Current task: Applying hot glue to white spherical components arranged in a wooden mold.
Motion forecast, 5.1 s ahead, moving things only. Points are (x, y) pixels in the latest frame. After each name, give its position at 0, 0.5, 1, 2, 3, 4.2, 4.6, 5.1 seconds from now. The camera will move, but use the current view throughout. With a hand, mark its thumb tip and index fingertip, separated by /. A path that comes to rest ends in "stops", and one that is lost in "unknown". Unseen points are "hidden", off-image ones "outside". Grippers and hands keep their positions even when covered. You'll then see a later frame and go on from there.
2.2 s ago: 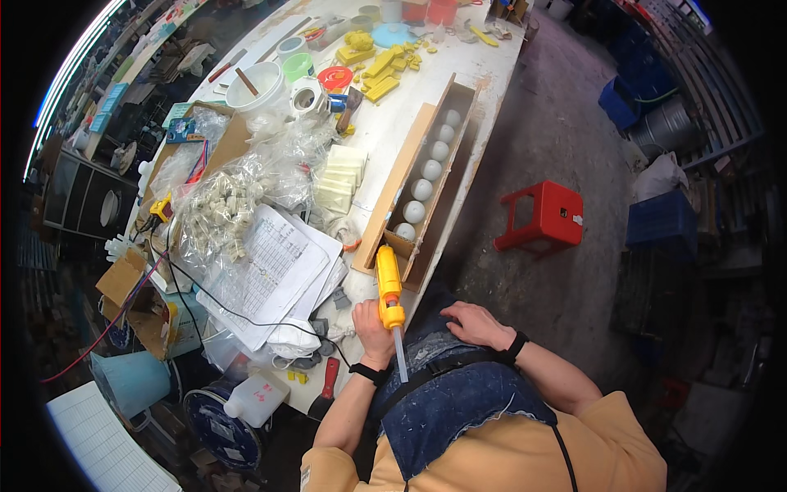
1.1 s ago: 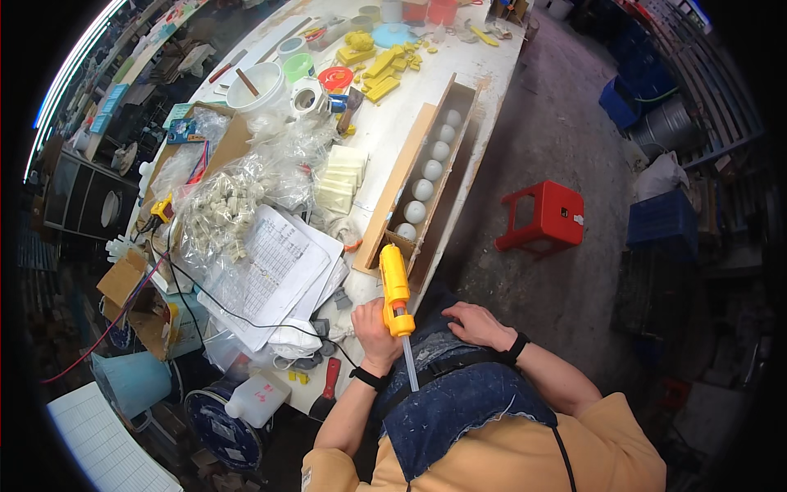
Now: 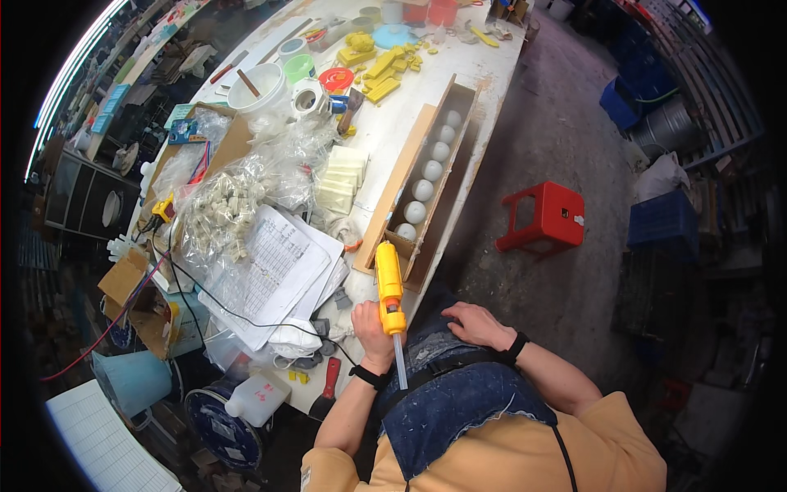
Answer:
yellow hot glue gun: (389, 291) (386, 291) (390, 291) (382, 289) (375, 318) (385, 318) (378, 305) (386, 305)

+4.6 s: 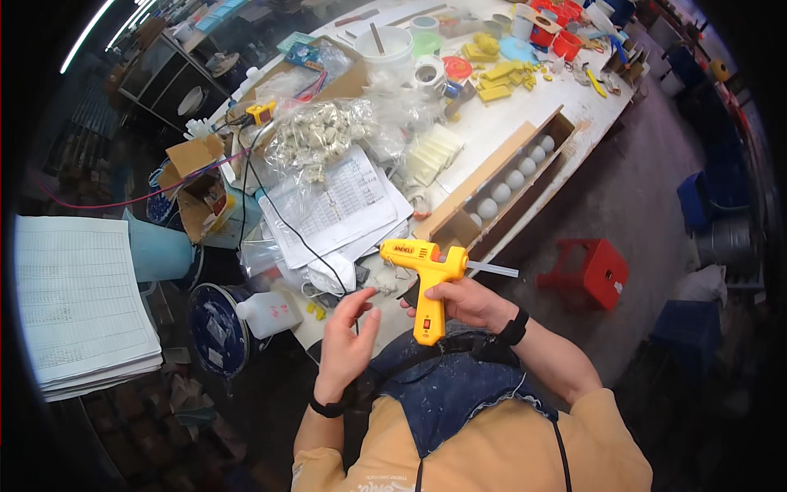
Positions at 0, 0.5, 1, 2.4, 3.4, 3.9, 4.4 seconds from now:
yellow hot glue gun: (429, 273) (440, 274) (438, 263) (427, 263) (436, 264) (443, 280) (474, 298)
left hand: (379, 314)/(375, 294) (369, 317)/(370, 303) (399, 324)/(406, 316) (428, 326)/(423, 318) (428, 333)/(432, 318) (430, 328)/(436, 332) (443, 351)/(448, 337)
right hand: (427, 292)/(414, 285) (437, 304)/(415, 280) (437, 300)/(413, 263) (420, 294)/(401, 265) (422, 288)/(412, 266) (425, 287)/(417, 287) (458, 316)/(451, 309)

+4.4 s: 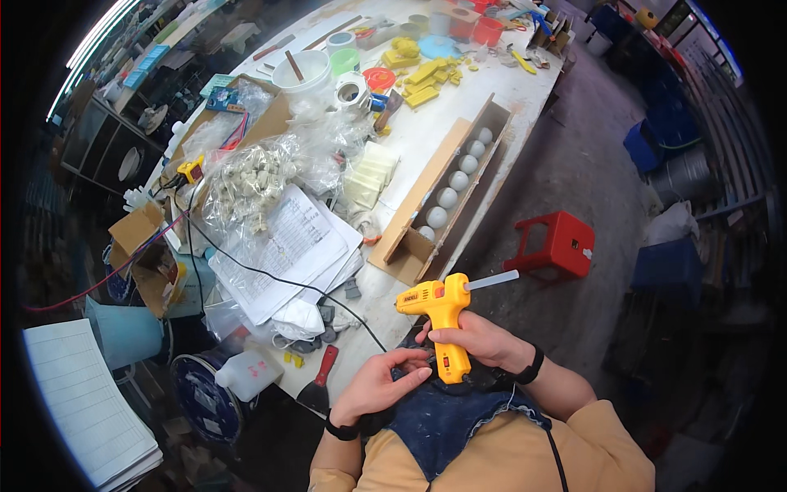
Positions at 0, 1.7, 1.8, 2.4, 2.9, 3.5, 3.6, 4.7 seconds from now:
yellow hot glue gun: (443, 311) (444, 304) (446, 305) (472, 309) (476, 303) stops
left hand: (425, 372)/(427, 356) (356, 343)/(357, 324) (358, 344)/(359, 325) (392, 360)/(393, 342) (392, 357)/(392, 340) (382, 348)/(381, 333) (383, 348)/(382, 333) (395, 352)/(395, 338)
right hand: (431, 334)/(423, 328) (435, 327)/(426, 323) (436, 327)/(426, 324) (462, 333)/(450, 322) (465, 329)/(453, 315) stops

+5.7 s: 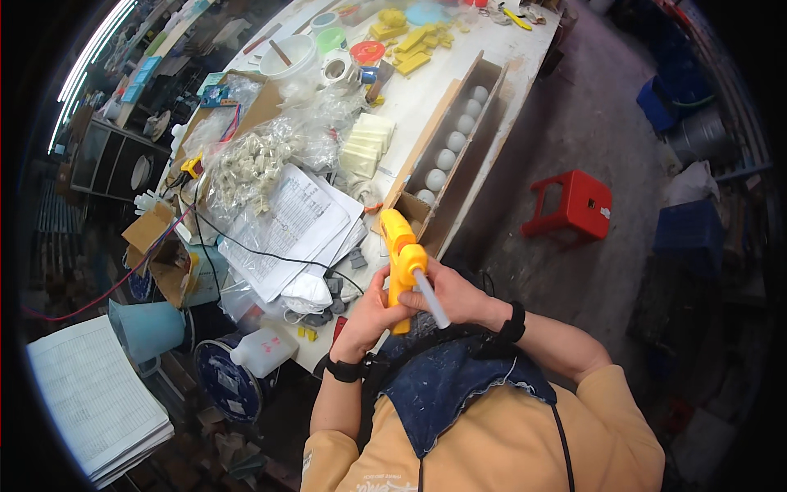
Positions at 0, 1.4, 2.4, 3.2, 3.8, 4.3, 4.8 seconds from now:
yellow hot glue gun: (401, 255) (400, 261) (402, 261) (395, 261) (392, 276) (391, 283) (394, 273)
left hand: (413, 304)/(400, 263) (381, 278)/(380, 255) (386, 282)/(379, 265) (380, 282)/(380, 260) (388, 300)/(382, 284) (392, 310)/(387, 299) (395, 297)/(391, 289)
right hand: (400, 295)/(397, 268) (432, 304)/(429, 292) stops

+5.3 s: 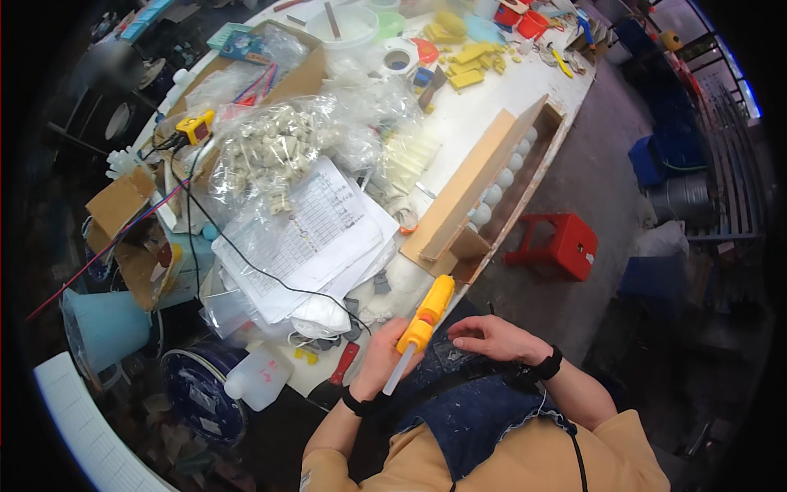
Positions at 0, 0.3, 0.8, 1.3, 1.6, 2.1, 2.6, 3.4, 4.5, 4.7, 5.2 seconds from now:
yellow hot glue gun: (425, 316) (439, 319) (459, 315) (469, 318) (470, 326) stops
left hand: (422, 345)/(417, 331) (442, 354)/(436, 335) (467, 354)/(447, 326) (378, 355)/(364, 335) (374, 352)/(363, 332) (395, 346)/(386, 327) (398, 345)/(390, 326) (410, 356)/(404, 335) unknown
right hand: (456, 343)/(450, 333) (455, 358)/(443, 342) (454, 372)/(432, 339) (463, 348)/(443, 342) (462, 351)/(441, 356) (457, 348)/(437, 353) (458, 348)/(436, 353) (454, 348)/(434, 355) (463, 349)/(447, 356) (462, 347)/(447, 353) (461, 346)/(447, 345)

